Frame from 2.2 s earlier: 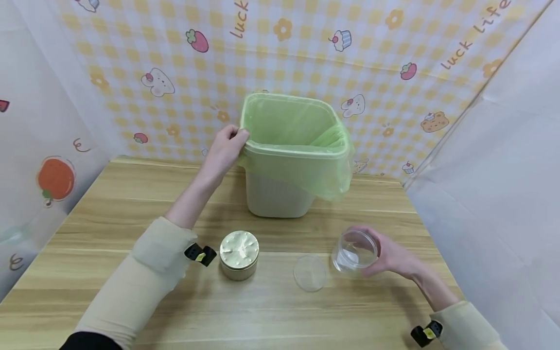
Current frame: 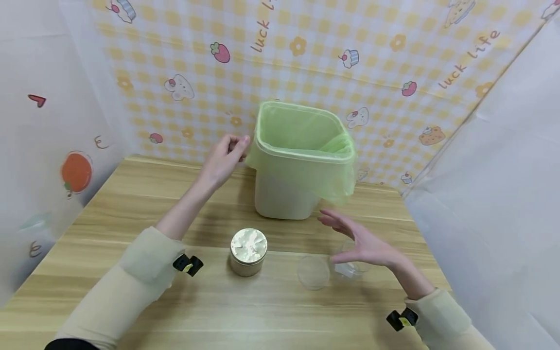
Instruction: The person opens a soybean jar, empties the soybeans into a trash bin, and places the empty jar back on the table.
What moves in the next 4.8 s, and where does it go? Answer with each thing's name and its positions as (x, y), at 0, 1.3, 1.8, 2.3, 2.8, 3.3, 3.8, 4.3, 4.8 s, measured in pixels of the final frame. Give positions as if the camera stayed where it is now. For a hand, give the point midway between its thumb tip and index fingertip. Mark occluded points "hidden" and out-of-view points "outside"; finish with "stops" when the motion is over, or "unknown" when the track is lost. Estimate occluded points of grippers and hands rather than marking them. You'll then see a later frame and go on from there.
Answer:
gold metal jar lid: (248, 245) (248, 245) (248, 245) (251, 247) (250, 247) (252, 246) (254, 239) (260, 231) (268, 238)
clear soybean jar: (248, 263) (248, 263) (248, 263) (250, 265) (250, 264) (253, 264) (259, 257) (262, 249) (265, 263)
left hand: (243, 141) (244, 202) (252, 225) (252, 244) (251, 246) (253, 247) (255, 240) (260, 232) (268, 237)
right hand: (324, 235) (270, 248) (255, 252) (246, 254) (244, 253) (246, 254) (251, 247) (254, 242) (264, 250)

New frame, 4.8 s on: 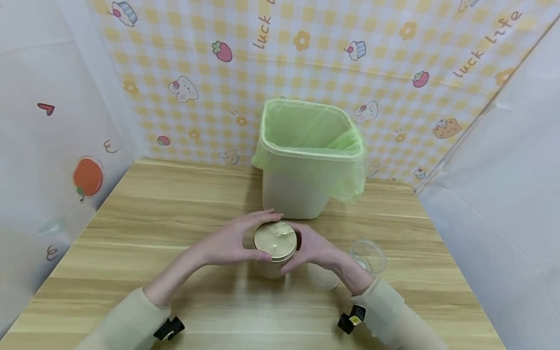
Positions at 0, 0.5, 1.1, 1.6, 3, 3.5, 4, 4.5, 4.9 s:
gold metal jar lid: (275, 240) (276, 245) (277, 233) (277, 240) (275, 229) (275, 224) (275, 240) (275, 233) (276, 229)
clear soybean jar: (272, 264) (275, 267) (279, 252) (275, 265) (278, 249) (276, 246) (274, 265) (281, 255) (284, 246)
left hand: (274, 239) (281, 247) (279, 233) (278, 241) (276, 229) (274, 223) (281, 240) (279, 234) (278, 228)
right hand: (271, 251) (271, 254) (271, 241) (272, 254) (272, 237) (271, 236) (272, 252) (272, 244) (272, 239)

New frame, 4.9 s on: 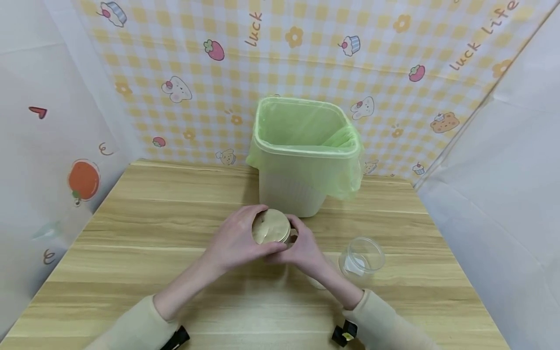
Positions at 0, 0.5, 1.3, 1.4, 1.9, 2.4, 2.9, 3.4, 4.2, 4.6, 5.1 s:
gold metal jar lid: (271, 228) (269, 223) (255, 225) (255, 226) (256, 235) (259, 248) (260, 255) (260, 256) stops
clear soybean jar: (280, 245) (278, 244) (297, 233) (301, 232) (321, 225) (343, 218) (362, 210) (378, 198) (396, 166) (399, 150) (391, 130)
left hand: (273, 227) (269, 222) (257, 224) (256, 225) (255, 234) (258, 248) (260, 256) (261, 257) (260, 226) (251, 189) (247, 161)
right hand: (268, 239) (267, 236) (293, 234) (297, 234) (317, 227) (338, 221) (356, 211) (372, 197) (390, 162) (393, 144) (383, 122)

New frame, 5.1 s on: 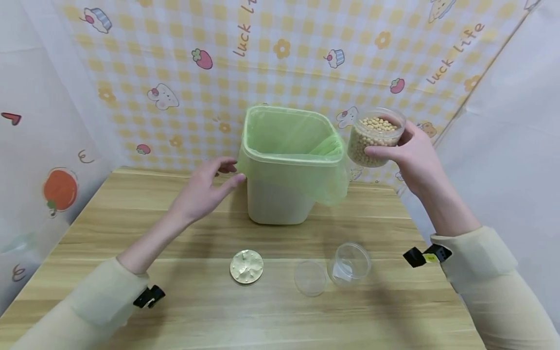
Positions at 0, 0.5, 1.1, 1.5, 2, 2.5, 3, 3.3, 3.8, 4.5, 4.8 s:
clear soybean jar: (375, 138) (365, 121) (350, 110) (343, 105) (333, 105) (325, 106) (322, 108) (323, 110) (325, 112) stops
left hand: (236, 169) (235, 145) (244, 140) (244, 144) stops
right hand: (367, 131) (359, 116) (345, 105) (336, 102) (325, 101) (318, 105) (316, 108) (317, 110) stops

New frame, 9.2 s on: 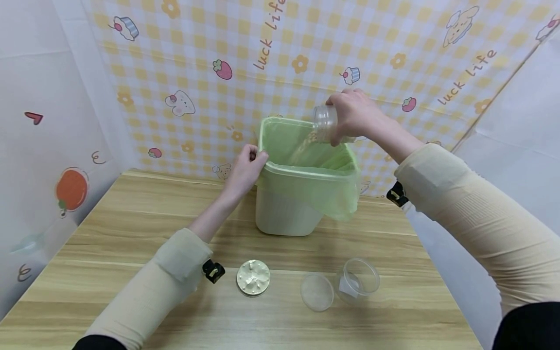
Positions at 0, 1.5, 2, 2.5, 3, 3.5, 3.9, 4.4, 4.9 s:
clear soybean jar: (333, 124) (330, 124) (326, 123) (324, 126) (321, 130) (319, 132) (321, 126) (329, 114) (331, 116)
right hand: (327, 125) (327, 123) (326, 122) (320, 111) (314, 116) (315, 116) (321, 112) stops

